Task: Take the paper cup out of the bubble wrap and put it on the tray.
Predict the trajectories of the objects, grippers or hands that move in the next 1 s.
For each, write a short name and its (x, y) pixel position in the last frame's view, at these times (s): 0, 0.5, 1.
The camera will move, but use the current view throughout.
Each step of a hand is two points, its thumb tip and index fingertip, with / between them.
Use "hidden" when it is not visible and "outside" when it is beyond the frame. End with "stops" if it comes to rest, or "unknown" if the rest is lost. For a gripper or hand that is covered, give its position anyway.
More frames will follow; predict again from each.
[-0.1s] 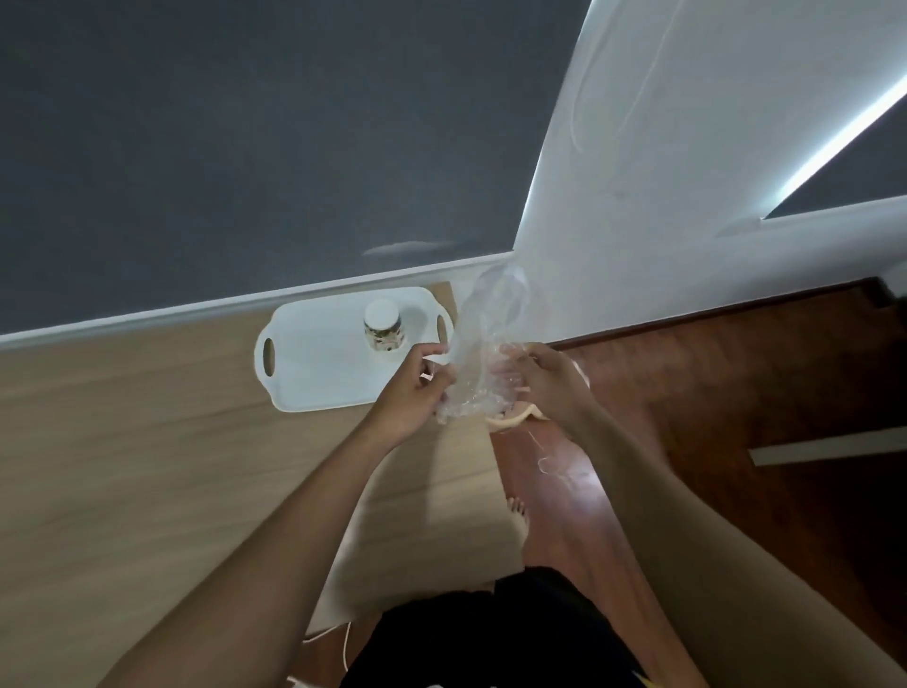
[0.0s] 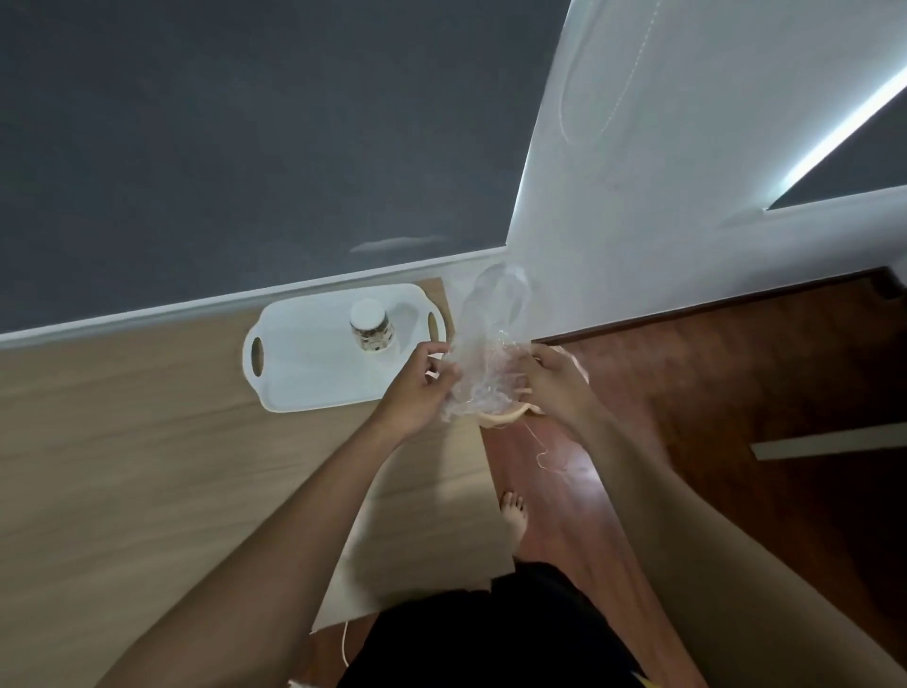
clear bubble wrap: (486, 346) (521, 358) (512, 368)
left hand: (457, 363)/(450, 350) (514, 363)/(491, 356) (511, 371)/(495, 370)
right hand: (511, 349)/(505, 362) (532, 365)/(530, 372) (524, 364)/(528, 382)

